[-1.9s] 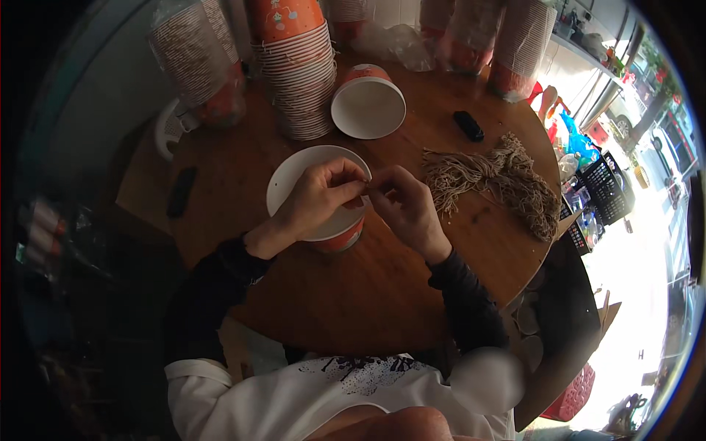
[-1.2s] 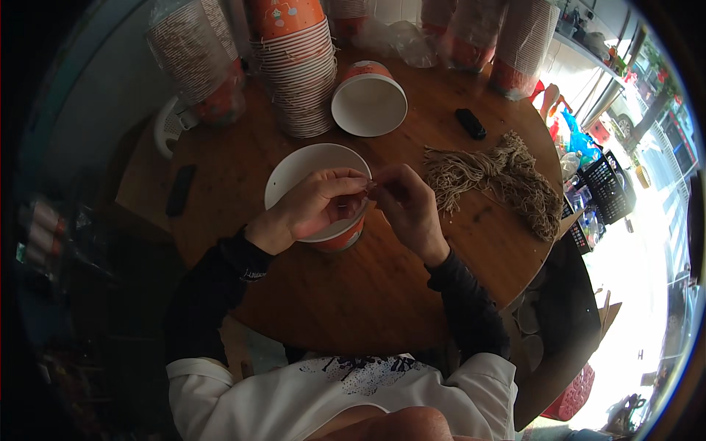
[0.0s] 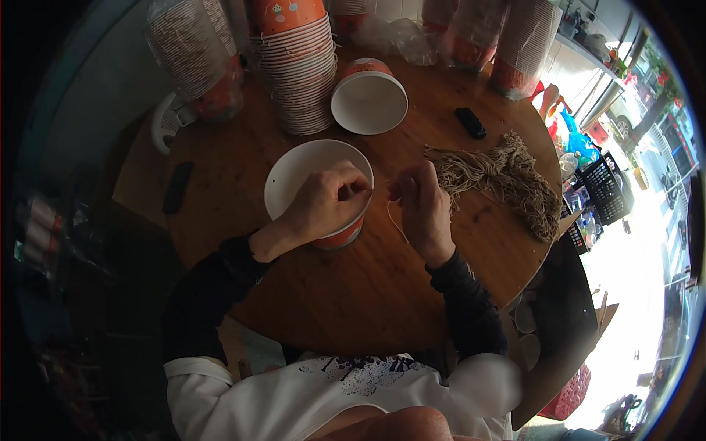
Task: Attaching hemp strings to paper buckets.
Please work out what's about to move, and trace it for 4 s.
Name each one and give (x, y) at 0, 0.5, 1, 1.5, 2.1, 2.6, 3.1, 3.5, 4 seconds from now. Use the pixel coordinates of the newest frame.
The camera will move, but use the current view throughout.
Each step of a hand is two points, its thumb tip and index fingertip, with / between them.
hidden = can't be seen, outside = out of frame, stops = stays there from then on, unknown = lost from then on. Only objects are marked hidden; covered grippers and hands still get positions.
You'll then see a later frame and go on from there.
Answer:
orange paper bucket: (319, 193) (321, 193) (323, 194) (327, 196) (330, 214) (294, 172) (280, 159) (313, 180) (297, 176)
hemp string: (388, 204) (391, 210) (391, 211) (397, 214) (433, 217) (403, 196) (364, 204) (377, 169) (364, 179)
left hand: (370, 194)/(365, 190) (393, 194)/(391, 192) (385, 205)/(385, 208) (399, 212)/(400, 213) (384, 240)/(381, 235) (316, 192)/(330, 182) (321, 188)/(310, 157) (285, 183)/(287, 193) (254, 181)/(253, 166)
right hand: (407, 176)/(405, 177) (408, 184)/(408, 185) (406, 187)/(407, 189) (413, 192)/(418, 183) (480, 187)/(488, 179) (465, 196)/(463, 192) (431, 214)/(420, 209) (440, 157)/(432, 151) (444, 176)/(440, 164)

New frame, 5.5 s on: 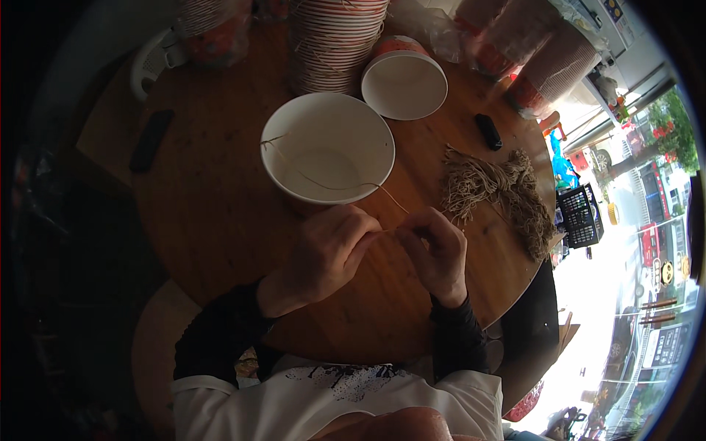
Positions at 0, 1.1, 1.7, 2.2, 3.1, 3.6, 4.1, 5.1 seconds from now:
orange paper bucket: (328, 152) (340, 148) (342, 150) (350, 153) (349, 176) (340, 188) (346, 190) (380, 226)
hemp string: (359, 185) (392, 185) (388, 180) (386, 183) (397, 197) (388, 181) (388, 167) (382, 175)
left hand: (375, 232)/(372, 229) (352, 201)/(366, 185) (352, 198)/(368, 174) (357, 200)/(376, 178) (386, 189)/(394, 186) (386, 183)/(377, 164) (377, 163)/(370, 136) (377, 180)/(369, 141)
right hand: (399, 232)/(403, 224) (401, 202)/(389, 201) (393, 204)/(384, 204) (388, 202)/(378, 201) (407, 208)/(414, 188) (406, 188)/(410, 176) (414, 179)/(417, 166) (397, 168)/(396, 156)

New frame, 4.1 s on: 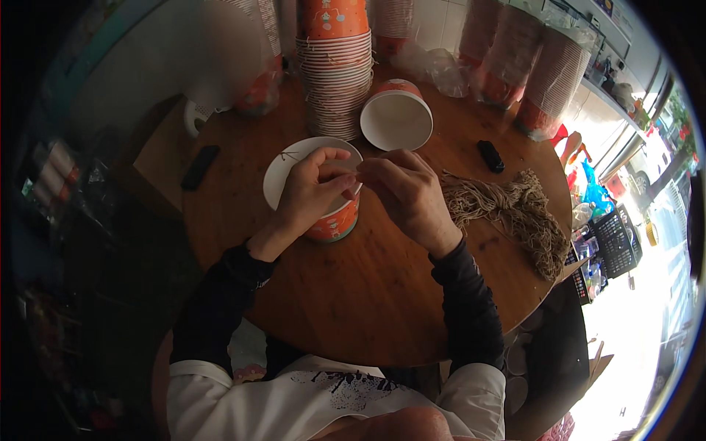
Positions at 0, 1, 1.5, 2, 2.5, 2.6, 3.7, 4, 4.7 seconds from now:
orange paper bucket: (316, 189) (335, 212) stops
hemp string: (355, 176) (358, 186) (355, 192) (357, 199) (364, 215) (363, 215) (361, 211) (339, 222) (334, 213)
left hand: (351, 176)/(348, 157) (353, 189)/(349, 162) (340, 184)/(344, 194) (350, 188)/(351, 198) (337, 216)/(341, 222) (342, 227)/(343, 231) (360, 221)/(360, 222) (335, 224)/(335, 230) (324, 217)/(336, 225)
right hand: (371, 182)/(366, 168) (368, 179)/(367, 170) (377, 180)/(376, 173) (390, 189)/(390, 184) (386, 193)/(388, 188) (384, 193)/(386, 188) (387, 192)/(388, 189) (369, 225)/(366, 221) (338, 215)/(331, 213)

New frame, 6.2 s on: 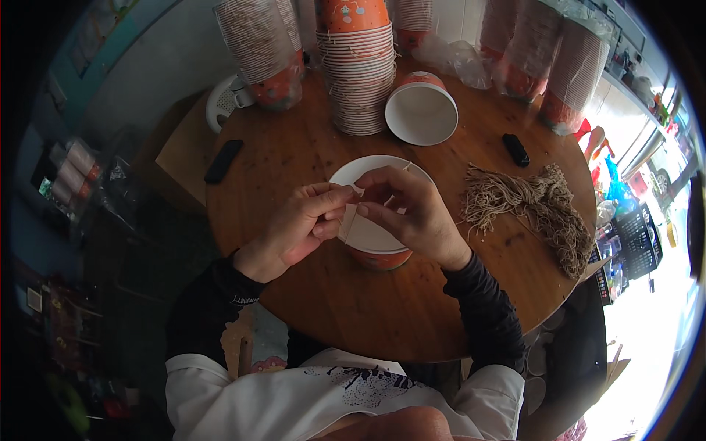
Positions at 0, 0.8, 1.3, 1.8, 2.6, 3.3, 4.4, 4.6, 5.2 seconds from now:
orange paper bucket: (379, 211) (379, 211) (378, 211) (377, 222) (410, 195) (411, 108) outside (359, 3) (347, 9)
hemp string: (355, 201) (362, 202) (372, 198) (379, 199) (418, 175) (389, 136) hidden hidden hidden
left hand: (345, 190)/(353, 200) (342, 215)/(344, 218) (362, 208)/(365, 194) (355, 212)/(354, 211) (357, 216)/(357, 217) (355, 120)/(358, 112) outside outside (411, 186)/(415, 163)
right hand: (369, 205)/(364, 196) (386, 187)/(388, 182) (390, 185)/(392, 182) (405, 199)/(396, 179) (480, 134)/(475, 137) (429, 195)/(424, 153) (489, 141)/(494, 117) (527, 137)/(529, 122) (461, 165)/(464, 159)

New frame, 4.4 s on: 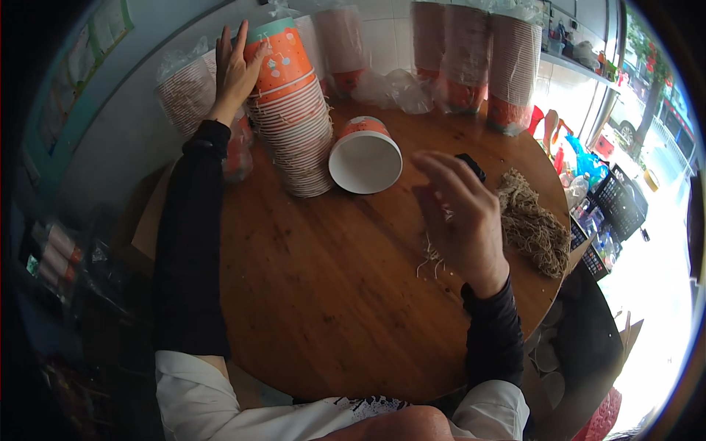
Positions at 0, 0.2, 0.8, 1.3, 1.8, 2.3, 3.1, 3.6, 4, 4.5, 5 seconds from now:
orange paper bucket: (278, 60) (276, 64) (264, 75) (264, 75) (264, 75) (264, 75) (264, 75) hidden hidden hidden hidden
orange paper bucket: (365, 160) (365, 160) (365, 160) (354, 161) (360, 163) (365, 168) (366, 181) (358, 188) (345, 218) (341, 237) (330, 233)
hemp string: hidden hidden hidden hidden hidden hidden hidden hidden hidden (419, 235) (403, 241)
left hand: (257, 48)/(239, 25) (268, 57)/(253, 30) (366, 236)/(364, 212) (370, 234)/(372, 228) (350, 213)/(352, 206) (344, 195)/(340, 179) (343, 201)/(340, 186) (324, 199)/(324, 186) (309, 225)/(311, 212) (300, 235)/(290, 215) (342, 279)/(336, 262)
right hand: (414, 189)/(413, 163) (459, 166)/(459, 149) (408, 203)/(410, 196) (371, 138)/(375, 129) (380, 135)/(382, 131) (390, 145)/(377, 138) (375, 167)/(362, 143) (405, 213)/(405, 201) (427, 272)/(423, 265) (375, 271)/(373, 269) (363, 263)/(360, 256)

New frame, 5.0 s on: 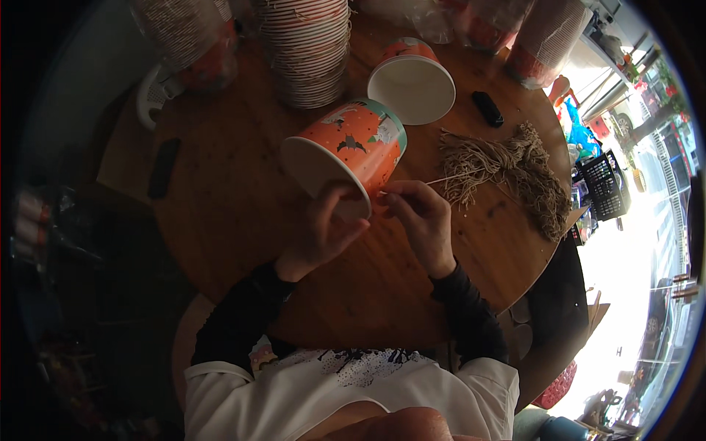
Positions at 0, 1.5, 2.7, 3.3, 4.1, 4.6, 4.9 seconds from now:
orange paper bucket: (346, 155) (361, 162) (362, 161) (373, 162) (370, 164) (369, 165) (379, 168)
hemp string: (439, 180) (431, 206) (425, 214) (409, 220) (406, 225) (407, 222) (425, 211)
left hand: (363, 213)/(357, 192) (370, 231)/(377, 202) (366, 227)/(368, 204) (356, 215)/(358, 195) (355, 225)/(357, 208) (361, 234)/(362, 212) (363, 234)/(366, 210)
right hand: (391, 198)/(387, 189) (380, 213)/(380, 204) (371, 222)/(372, 212) (349, 253)/(347, 246) (343, 269)/(333, 260) (349, 264)/(340, 256) (375, 245)/(370, 236)

